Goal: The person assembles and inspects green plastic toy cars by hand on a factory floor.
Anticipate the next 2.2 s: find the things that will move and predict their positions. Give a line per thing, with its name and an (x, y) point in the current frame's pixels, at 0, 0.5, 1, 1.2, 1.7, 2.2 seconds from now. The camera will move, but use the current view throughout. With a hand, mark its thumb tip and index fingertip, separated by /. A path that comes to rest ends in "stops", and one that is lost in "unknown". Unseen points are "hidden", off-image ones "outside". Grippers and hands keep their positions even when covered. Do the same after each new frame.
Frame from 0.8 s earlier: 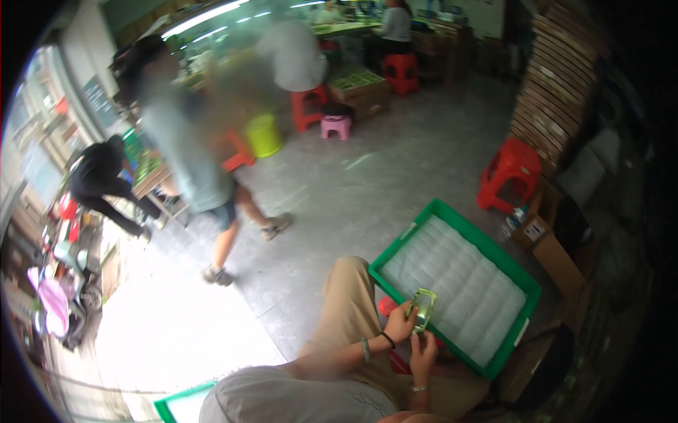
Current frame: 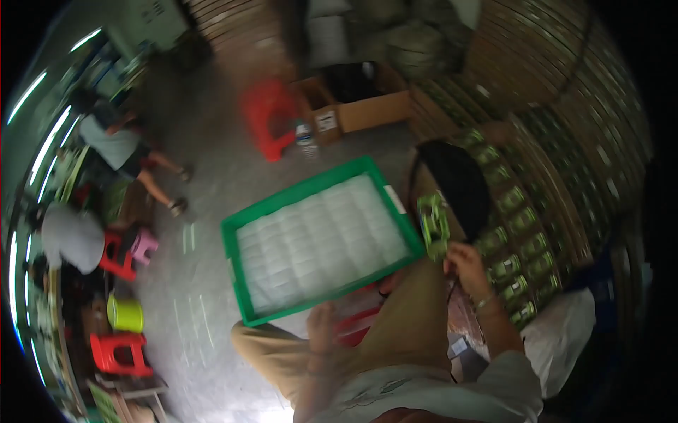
green plastic toy car body: (433, 225) (518, 151) (518, 136) hidden hidden hidden
left hand: (328, 307)/(331, 306) (307, 315)/(310, 318) (309, 305)/(306, 303) (309, 284)/(285, 277) (322, 265)/(309, 258) (314, 257)/(312, 257)
right hand: (451, 252)/(444, 249) (512, 152)/(509, 153) (505, 139)/(504, 142) (496, 139)/(493, 137) (417, 266)/(414, 265) (383, 274)/(384, 257)

